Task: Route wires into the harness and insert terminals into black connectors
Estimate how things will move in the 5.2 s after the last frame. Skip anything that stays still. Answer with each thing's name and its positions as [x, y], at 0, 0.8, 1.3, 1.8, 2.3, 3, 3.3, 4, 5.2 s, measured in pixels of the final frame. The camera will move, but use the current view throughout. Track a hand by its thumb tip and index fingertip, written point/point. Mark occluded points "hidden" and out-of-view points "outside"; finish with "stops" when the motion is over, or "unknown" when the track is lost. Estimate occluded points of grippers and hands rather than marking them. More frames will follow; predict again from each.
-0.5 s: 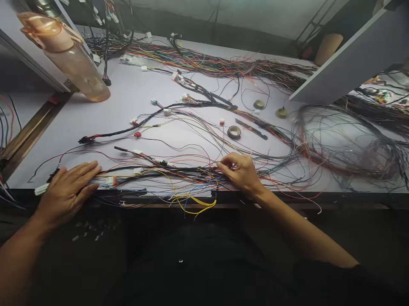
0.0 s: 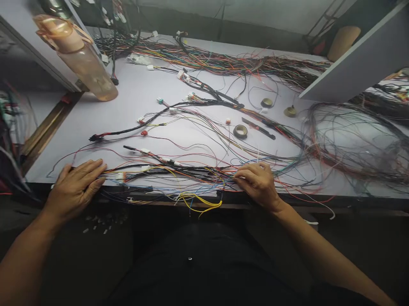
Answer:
left hand: [103, 180]/[108, 166] [174, 183]/[181, 168] [189, 180]/[196, 180] [216, 175]/[219, 174] [217, 176]/[221, 175] [217, 176]/[219, 176] [216, 176]/[218, 175] [215, 175]/[218, 175] [203, 173]/[210, 175]
right hand: [236, 176]/[237, 178] [243, 181]/[241, 176] [240, 184]/[240, 186] [237, 178]/[238, 180] [230, 173]/[232, 177] [230, 173]/[232, 177] [244, 170]/[242, 172] [252, 180]/[255, 180] [240, 171]/[243, 172]

